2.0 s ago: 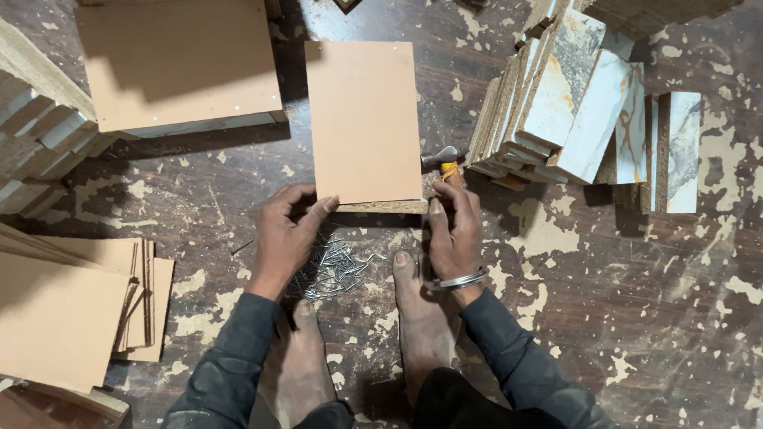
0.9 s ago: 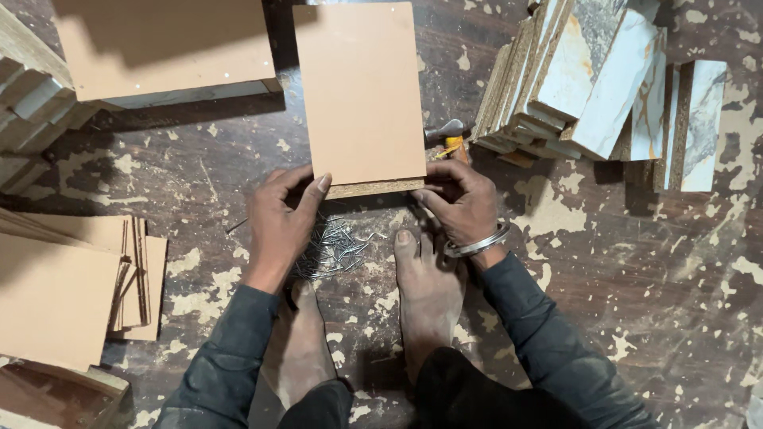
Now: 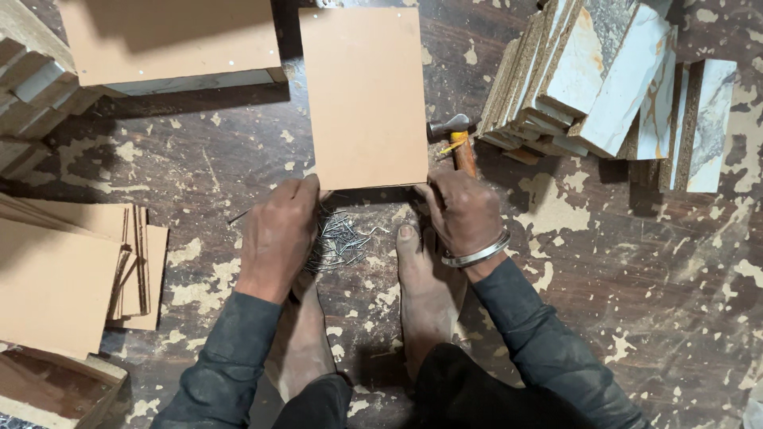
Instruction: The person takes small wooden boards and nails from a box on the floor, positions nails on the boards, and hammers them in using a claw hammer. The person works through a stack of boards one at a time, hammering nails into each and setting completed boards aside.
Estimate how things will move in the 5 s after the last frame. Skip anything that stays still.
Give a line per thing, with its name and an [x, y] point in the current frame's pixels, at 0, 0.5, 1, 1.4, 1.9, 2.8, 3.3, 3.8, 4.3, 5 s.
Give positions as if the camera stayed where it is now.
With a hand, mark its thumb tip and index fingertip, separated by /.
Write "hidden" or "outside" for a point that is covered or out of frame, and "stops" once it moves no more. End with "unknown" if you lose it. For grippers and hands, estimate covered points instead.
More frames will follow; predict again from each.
wooden-handled hammer: [464, 157] [464, 157] [464, 157] [469, 189] [471, 195] [466, 232] [460, 238] [486, 228] [483, 172] [483, 172]
left hand: [311, 195]/[311, 188] [294, 189]/[301, 188] [298, 188]/[302, 184] [302, 229]/[318, 207] [314, 222]/[314, 210] [401, 180]/[404, 171] [400, 181]/[403, 171] [401, 196]/[387, 166] [297, 191]/[324, 169] [299, 183]/[321, 168]
right hand: [419, 183]/[431, 175] [421, 180]/[427, 174] [425, 181]/[437, 183] [467, 214]/[483, 197] [481, 255]/[480, 244] [474, 292]/[485, 278] [480, 289]/[493, 278] [493, 262]/[502, 257] [418, 186]/[428, 176] [428, 182]/[431, 176]

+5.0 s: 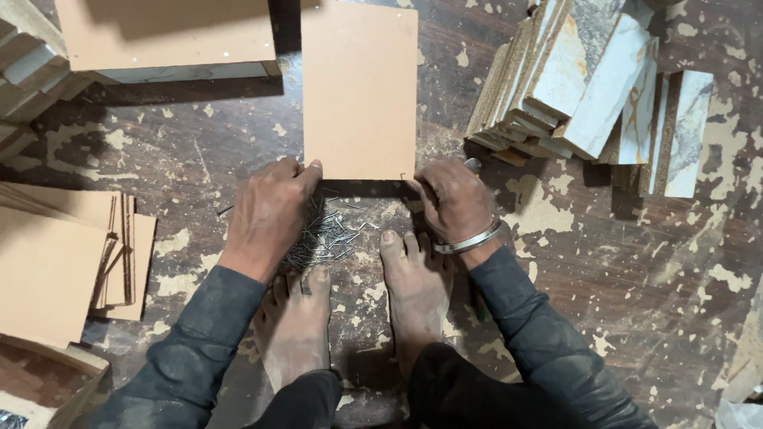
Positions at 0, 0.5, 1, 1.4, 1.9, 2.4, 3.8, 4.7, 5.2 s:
wooden-handled hammer: [473, 167] [473, 232] [490, 245] [454, 227] [479, 219] [504, 249] [459, 251] [454, 249] [449, 245]
left hand: [290, 178]/[312, 163] [288, 180]/[308, 175] [296, 184]/[311, 179] [294, 182]/[310, 180] [290, 180]/[308, 182] [290, 178]/[304, 187] [309, 234]/[305, 225] [275, 251]/[276, 239] [302, 239]/[303, 239]
right hand: [418, 181]/[422, 175] [467, 266]/[483, 249] [476, 289]/[473, 279] [478, 276]/[481, 269] [483, 276]/[479, 270] [485, 273]/[482, 262] [472, 289]/[470, 278] [470, 291]/[468, 279] [462, 291]/[460, 280]

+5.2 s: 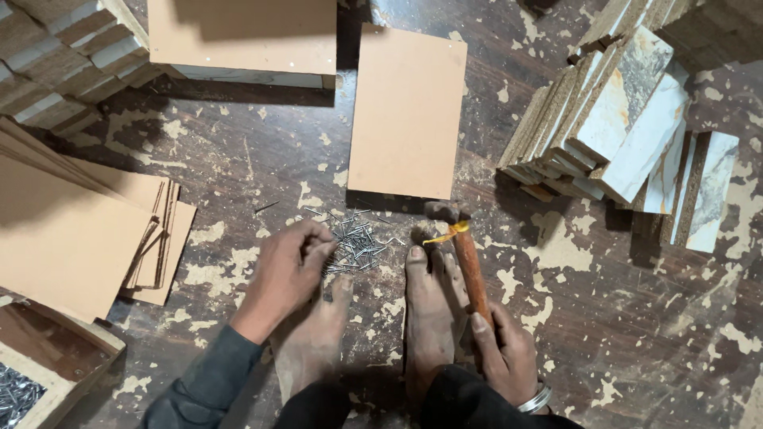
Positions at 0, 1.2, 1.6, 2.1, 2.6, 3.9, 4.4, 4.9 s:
thin tan rectangular board: [407, 113] [407, 113] [407, 113] [407, 113] [407, 113] [411, 111] [412, 110] [421, 178]
wooden-handled hammer: [470, 269] [442, 236] [429, 235] [445, 222] [450, 226] [430, 221] [498, 253] [489, 194]
left hand: [324, 246]/[326, 247] [362, 198]/[364, 189] [363, 190]/[362, 179] [364, 190]/[362, 181] [366, 193]/[359, 172] [356, 196]/[345, 153] [378, 177]/[373, 167] [345, 173]/[350, 172]
right hand: [475, 318]/[473, 307] [447, 296]/[452, 275] [450, 289]/[455, 274] [464, 283]/[471, 267] [466, 276]/[471, 267] [454, 274]/[467, 262] [500, 289]/[487, 302] [464, 230]/[450, 220]

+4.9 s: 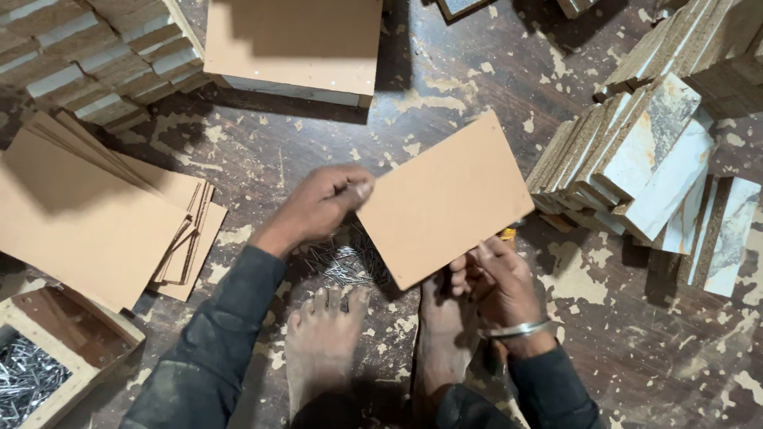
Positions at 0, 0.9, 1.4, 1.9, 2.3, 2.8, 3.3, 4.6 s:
thin tan rectangular board: [444, 199] [408, 170] [435, 159] [444, 151] [442, 149] [442, 152] [425, 158] [392, 170]
long marble-patterned particleboard strip: [730, 237] [717, 235] [511, 312] [448, 216] [427, 207] [434, 210] [420, 214] hidden
left hand: [369, 187]/[374, 187] [349, 210]/[356, 156] [370, 197]/[365, 149] [374, 192]/[385, 139] [372, 195]/[380, 139] [364, 203]/[374, 157] [344, 203]/[355, 177] [314, 218]/[328, 190]
right hand: [480, 253]/[466, 242] [674, 275]/[721, 276] [553, 351]/[544, 336] [478, 237]/[493, 230] [480, 232]/[486, 232] [478, 229]/[499, 221] [477, 225]/[480, 231] [434, 243]/[463, 200]

